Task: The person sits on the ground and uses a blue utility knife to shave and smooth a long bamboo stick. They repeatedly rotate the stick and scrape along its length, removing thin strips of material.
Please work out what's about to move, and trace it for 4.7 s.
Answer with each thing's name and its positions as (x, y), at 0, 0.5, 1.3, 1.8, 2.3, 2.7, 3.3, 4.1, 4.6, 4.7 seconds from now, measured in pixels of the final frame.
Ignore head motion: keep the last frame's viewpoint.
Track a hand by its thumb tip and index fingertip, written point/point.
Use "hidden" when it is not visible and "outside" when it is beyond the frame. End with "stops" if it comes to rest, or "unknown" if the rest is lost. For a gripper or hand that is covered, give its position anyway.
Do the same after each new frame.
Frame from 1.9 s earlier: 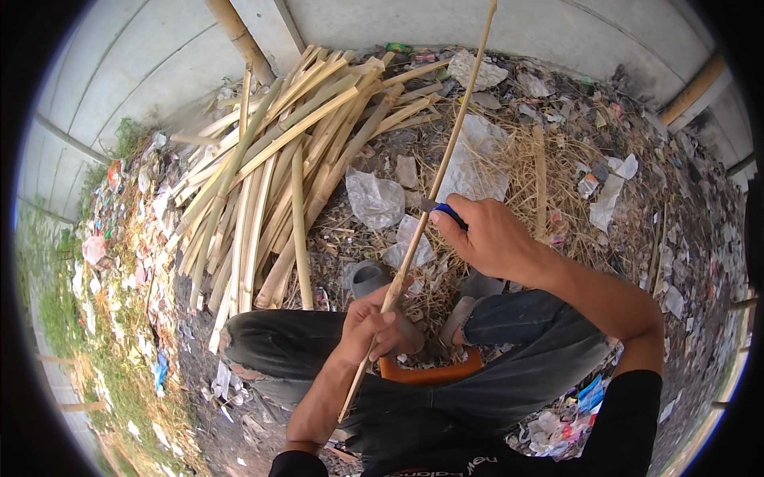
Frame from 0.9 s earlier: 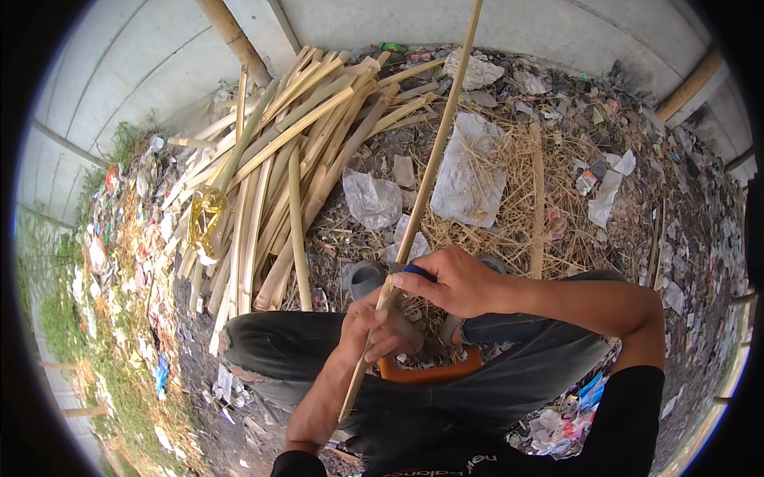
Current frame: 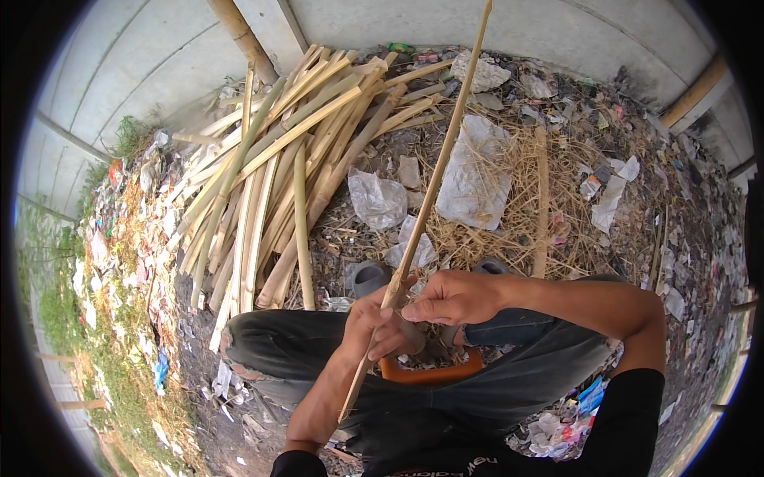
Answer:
long split bamboo stick: (426, 207) (420, 201) (423, 200) (426, 198) (429, 200) (421, 197) (423, 197) (399, 202) (408, 204) (407, 204)
blue utility knife: (418, 303) (438, 222) (430, 234) (420, 271) (428, 250) (429, 263) (444, 252) (417, 290) (414, 297) (413, 297)
left hand: (389, 308)/(410, 281) (392, 309)/(407, 276) (396, 308)/(407, 274) (395, 314)/(404, 278) (401, 313)/(404, 274) (410, 308)/(394, 268) (403, 311)/(402, 272) (397, 314)/(398, 263) (408, 305)/(402, 271) (409, 305)/(402, 271)
right hand: (407, 310)/(427, 323) (424, 236)/(442, 236) (417, 255)/(434, 252) (406, 280)/(432, 278) (411, 267)/(437, 283) (412, 275)/(429, 273) (429, 278)/(443, 269) (413, 303)/(430, 286) (413, 310)/(423, 300) (413, 310)/(422, 300)

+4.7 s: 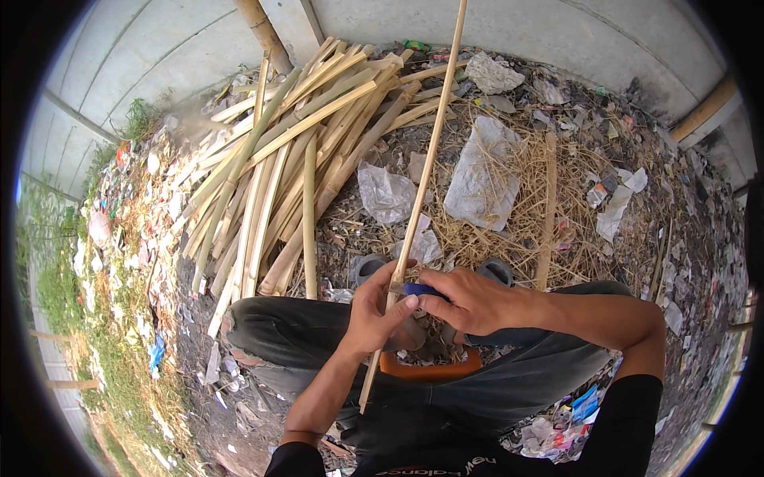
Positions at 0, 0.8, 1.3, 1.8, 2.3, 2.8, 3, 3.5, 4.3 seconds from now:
long split bamboo stick: (420, 198) (425, 196) (437, 196) (435, 198) (435, 196) (433, 201) (432, 202) (434, 200) (444, 198)
blue utility knife: (420, 290) (418, 288) (420, 289) (419, 288) (419, 289) (415, 288) (417, 286) (422, 278) (436, 246)
left hand: (416, 298)/(410, 264) (417, 296)/(409, 265) (414, 295)/(402, 267) (411, 292)/(415, 275) (410, 299)/(416, 274) (413, 294)/(417, 284) (411, 289)/(418, 287) (411, 303)/(418, 287) (410, 318)/(425, 286)
right hand: (420, 303)/(429, 294) (420, 300)/(428, 296) (417, 298)/(426, 311) (418, 300)/(433, 299) (418, 298)/(431, 303) (418, 299)/(435, 300) (418, 295)/(436, 289) (421, 289)/(441, 279) (432, 257)/(449, 252)

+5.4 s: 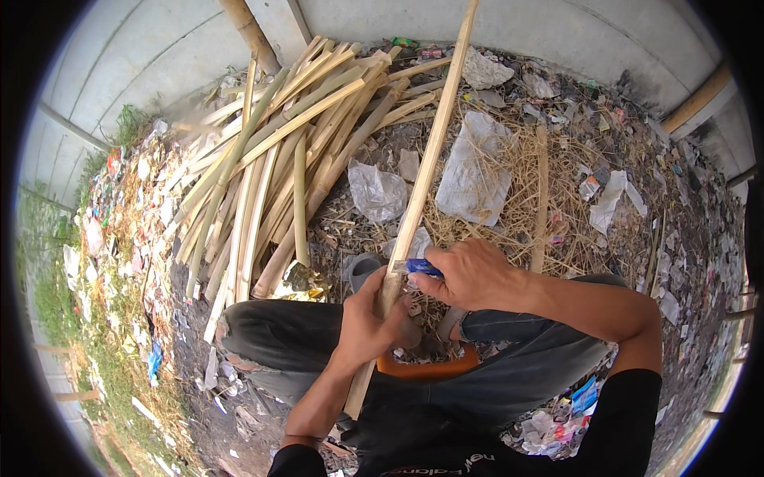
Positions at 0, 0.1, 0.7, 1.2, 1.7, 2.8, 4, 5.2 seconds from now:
long split bamboo stick: (420, 191) (418, 192) (415, 188) (421, 182) (412, 182) (414, 191) (476, 229) (426, 251)
blue utility knife: (421, 267) (424, 255) (438, 213) (426, 242) (418, 247) (420, 252) (557, 127) (471, 195)
left hand: (407, 301)/(396, 270) (406, 301)/(394, 271) (402, 296)/(382, 270) (406, 294)/(381, 267) (399, 279)/(375, 253) (393, 297)/(374, 279) (375, 382)/(363, 364) (419, 252)/(441, 245)
right hand: (416, 282)/(441, 270) (418, 276)/(442, 264) (427, 236)/(452, 233) (419, 261)/(445, 252) (414, 255)/(439, 244) (417, 261)/(442, 252) (540, 104)/(524, 117) (439, 204)/(449, 221)

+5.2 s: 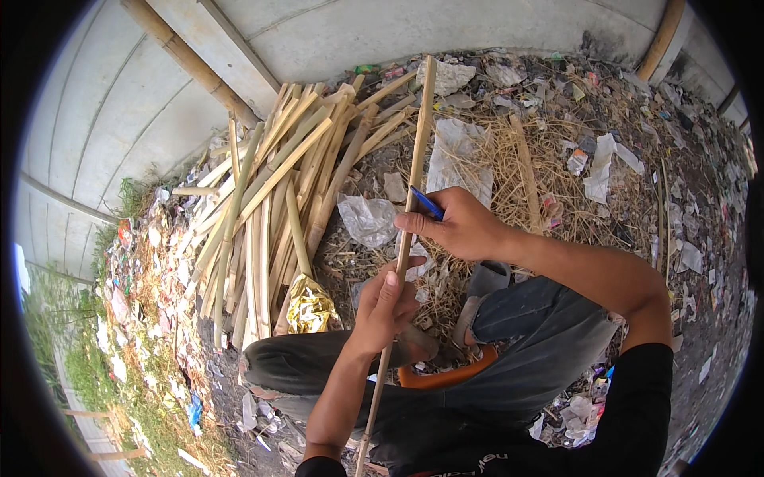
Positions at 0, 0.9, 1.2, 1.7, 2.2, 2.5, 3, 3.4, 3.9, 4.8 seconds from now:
long split bamboo stick: (401, 268) (402, 272) (394, 279) (394, 282) (405, 278) (396, 284) (422, 312) (401, 332) (393, 348) (383, 359)
blue utility knife: (431, 207) (433, 199) (417, 247) (408, 287) (435, 170) (413, 261) (467, 171) (447, 196) (449, 220) (452, 135)
left hand: (393, 271)/(419, 259) (390, 277)/(416, 267) (382, 278)/(406, 259) (382, 295)/(403, 266) (390, 299)/(414, 271) (389, 297)/(405, 269) (423, 310)/(422, 273) (418, 304)/(422, 281) (416, 299)/(421, 283) (398, 299)/(406, 291)
right hand: (399, 224)/(419, 235) (407, 209)/(426, 221) (408, 262)/(432, 250) (403, 284)/(430, 268) (414, 200)/(442, 199) (409, 261)/(437, 248) (443, 179)/(459, 197) (417, 217)/(431, 224) (418, 241)/(434, 241) (438, 140)/(465, 158)

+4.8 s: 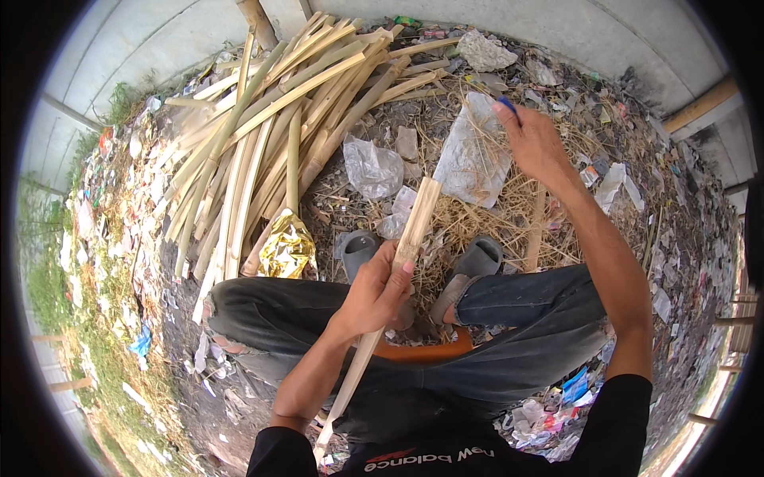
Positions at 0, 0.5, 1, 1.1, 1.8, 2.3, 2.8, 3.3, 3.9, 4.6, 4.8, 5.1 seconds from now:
long split bamboo stick: (376, 324) (372, 318) (374, 330) (370, 325) (377, 337) (375, 334) (362, 334) (362, 333) (362, 337) stops
blue utility knife: (507, 107) (428, 244) (552, 86) (517, 127) (562, 87) (494, 150) (424, 251) (438, 206) (425, 231) (431, 227) (418, 253) (423, 240)
left hand: (409, 260)/(415, 253) (406, 253)/(406, 234) (419, 276)/(416, 253) (417, 273)/(411, 239) (420, 290)/(411, 243) (417, 284)/(404, 237) (400, 276)/(405, 242) (399, 269)/(399, 236) (398, 273)/(399, 241) (395, 275)/(411, 256) (396, 278)/(414, 260) (396, 276)/(417, 263)
right hand: (495, 106)/(510, 135) (424, 250)/(450, 244) (540, 88)/(547, 116) (506, 126)/(518, 149) (540, 88)/(550, 114) (459, 158)/(474, 156) (417, 260)/(444, 247) (420, 228)/(449, 222) (423, 224)/(452, 216) (416, 245)/(446, 240) (411, 256)/(440, 248) (416, 242)/(447, 234)

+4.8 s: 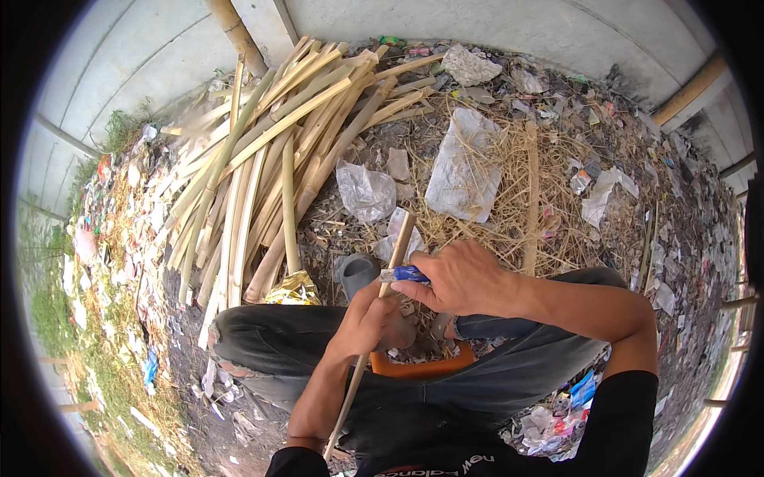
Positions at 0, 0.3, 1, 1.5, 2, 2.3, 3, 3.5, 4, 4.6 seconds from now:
long split bamboo stick: (363, 360) (364, 359) (368, 355) (367, 360) (367, 358) (369, 359) (366, 359) (367, 359) (370, 358) (409, 295)
blue utility knife: (409, 274) (413, 261) (430, 245) (430, 218) (423, 233) (434, 228) (418, 246) (412, 275) (425, 240) (497, 171)
left hand: (390, 298)/(407, 280) (390, 297)/(410, 283) (392, 302)/(415, 285) (394, 302)/(413, 286) (394, 304)/(417, 288) (396, 307)/(420, 290) (393, 302)/(408, 290) (397, 304)/(409, 289) (399, 279)/(417, 280) (402, 283)/(428, 279)
right hand: (402, 278)/(431, 267) (406, 264)/(436, 253) (416, 259)/(448, 252) (418, 233)/(452, 231) (421, 246)/(437, 234) (421, 237)/(436, 236) (405, 262)/(426, 263) (400, 281)/(411, 285) (402, 253)/(414, 263) (464, 157)/(464, 169)

